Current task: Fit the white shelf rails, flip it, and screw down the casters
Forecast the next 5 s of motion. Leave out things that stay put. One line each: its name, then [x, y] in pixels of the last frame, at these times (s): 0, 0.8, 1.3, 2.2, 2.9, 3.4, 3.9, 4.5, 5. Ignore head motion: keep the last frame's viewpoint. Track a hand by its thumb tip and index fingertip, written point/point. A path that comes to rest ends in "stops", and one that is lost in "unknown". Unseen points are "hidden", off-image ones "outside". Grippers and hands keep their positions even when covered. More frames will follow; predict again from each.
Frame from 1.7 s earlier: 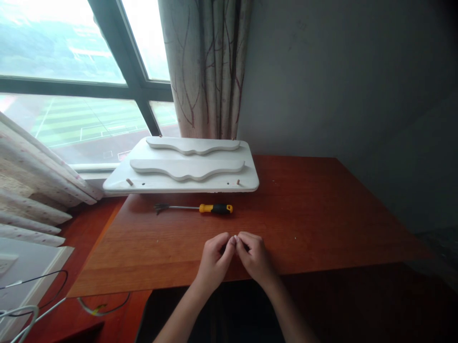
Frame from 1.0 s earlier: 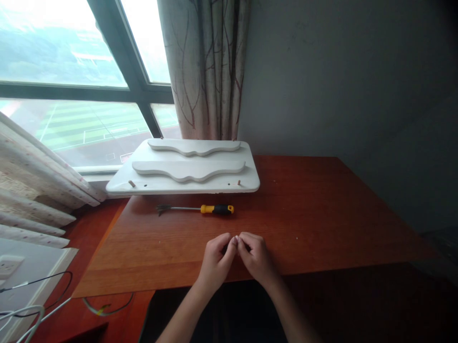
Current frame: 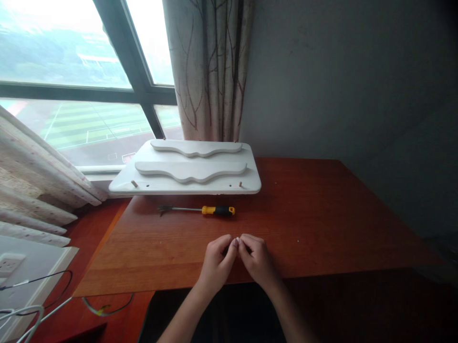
white shelf board with casters: [190, 165] [190, 165] [190, 165] [190, 165] [190, 165] [190, 165] [190, 165] [205, 169] [226, 180]
white scalloped rail: [197, 148] [197, 148] [197, 148] [197, 148] [197, 148] [197, 148] [197, 148] [207, 150] [227, 160]
white scalloped rail: [191, 171] [191, 171] [191, 171] [191, 171] [191, 171] [191, 171] [191, 171] [204, 175] [229, 188]
yellow and black screwdriver: [207, 211] [207, 211] [207, 211] [206, 211] [235, 227] [255, 242] stops
bunch of dark screws: [164, 210] [164, 210] [164, 210] [163, 209] [194, 227] [212, 244] [207, 246] stops
left hand: [237, 240]/[228, 257] [237, 241]/[228, 257] [237, 240]/[229, 257] [165, 211]/[162, 200] [194, 229]/[198, 223] [211, 247]/[216, 240] [123, 199]/[117, 194] [127, 192]/[125, 189] [151, 206]/[148, 202]
right hand: [238, 240]/[245, 255] [238, 240]/[244, 255] [238, 240]/[243, 256] [228, 218]/[222, 207] [252, 234]/[243, 226] [276, 250]/[263, 238] [267, 195]/[264, 189] [268, 175]/[267, 173] [297, 190]/[294, 187]

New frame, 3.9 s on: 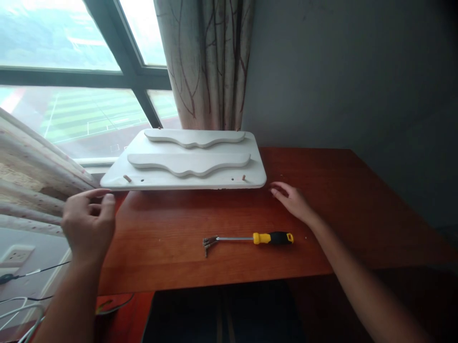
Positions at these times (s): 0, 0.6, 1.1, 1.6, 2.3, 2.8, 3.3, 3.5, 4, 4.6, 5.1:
white shelf board with casters: [188, 157] [204, 161] [227, 173] [235, 181] [241, 183] stops
white scalloped rail: [195, 138] [206, 140] [228, 151] [235, 158] [241, 159] [239, 159] [239, 159] [239, 158] stops
white scalloped rail: [190, 164] [203, 168] [230, 182] [238, 192] [246, 193] stops
left hand: [114, 195]/[108, 189] [121, 187]/[119, 183] [146, 202]/[143, 198] [149, 213]/[147, 208] [158, 217]/[156, 210] [158, 217]/[154, 212] [155, 223]/[151, 213] [153, 214]/[148, 204] [183, 163]/[183, 157] [196, 161]/[197, 155] [197, 158]/[198, 152]
right hand: [272, 189]/[269, 182] [274, 167]/[272, 165] [306, 183]/[302, 180] [317, 194]/[313, 189] [326, 194]/[319, 190] [323, 192]/[317, 188] [331, 196]/[320, 191] [330, 192]/[322, 187] [300, 166]/[298, 158] [280, 160]/[279, 150] [282, 157]/[279, 149]

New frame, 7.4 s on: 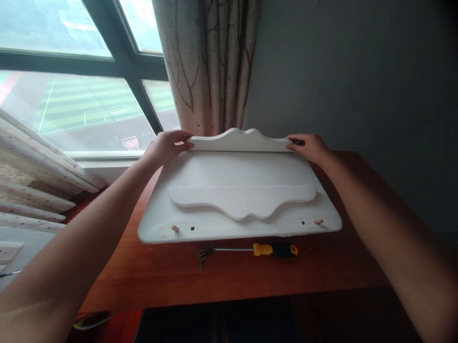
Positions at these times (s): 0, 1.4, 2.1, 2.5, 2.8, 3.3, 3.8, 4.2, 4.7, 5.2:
white scalloped rail: [246, 200] [246, 200] [244, 199] [243, 199] [243, 197] [243, 190] [244, 182] [245, 179] [246, 190] [245, 201]
left hand: [195, 147]/[190, 139] [184, 149]/[184, 137] [175, 212]/[180, 192] [178, 212]/[182, 196] [180, 207]/[180, 191] [181, 198]/[185, 188] [186, 190]/[193, 178] [191, 186]/[196, 180] [184, 196]/[189, 183] [185, 204]/[192, 197]
right hand: [287, 147]/[284, 139] [290, 152]/[290, 137] [312, 202]/[304, 189] [306, 200]/[300, 187] [307, 197]/[301, 186] [308, 194]/[300, 183] [306, 186]/[298, 179] [306, 181]/[296, 175] [316, 193]/[303, 185] [317, 205]/[302, 198]

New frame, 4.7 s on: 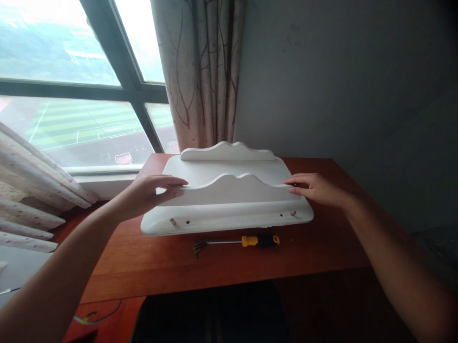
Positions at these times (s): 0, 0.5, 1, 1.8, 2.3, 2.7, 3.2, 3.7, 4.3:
white scalloped rail: [234, 191] [234, 200] [236, 201] [238, 207] stops
left hand: [183, 194]/[186, 185] [183, 201]/[189, 198] [183, 204]/[190, 201] [180, 218]/[183, 207] stops
right hand: [289, 189]/[281, 185] [290, 199]/[281, 195] [291, 199]/[282, 196] [298, 208]/[292, 202] [300, 212]/[292, 207] [299, 213]/[290, 207] [304, 209]/[294, 201] stops

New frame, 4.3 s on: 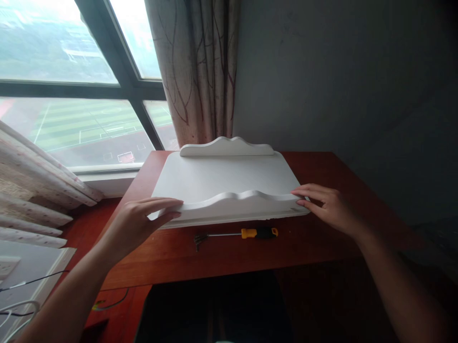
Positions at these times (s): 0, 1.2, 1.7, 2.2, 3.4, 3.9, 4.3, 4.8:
white shelf board with casters: [226, 183] [226, 183] [226, 183] [226, 183] [225, 157] [227, 176] stops
white scalloped rail: [237, 205] [237, 207] [237, 207] [237, 212] hidden hidden [232, 218] [228, 214]
left hand: [178, 215]/[180, 204] [180, 218]/[182, 206] [181, 217]/[184, 207] [155, 184]/[161, 175] [141, 164]/[144, 171] unknown
right hand: [300, 201]/[289, 194] [297, 205]/[288, 199] [297, 206]/[286, 198] [302, 181]/[298, 170] [306, 152]/[305, 158] [289, 163]/[289, 169] [289, 163]/[289, 170] [331, 203]/[321, 200]

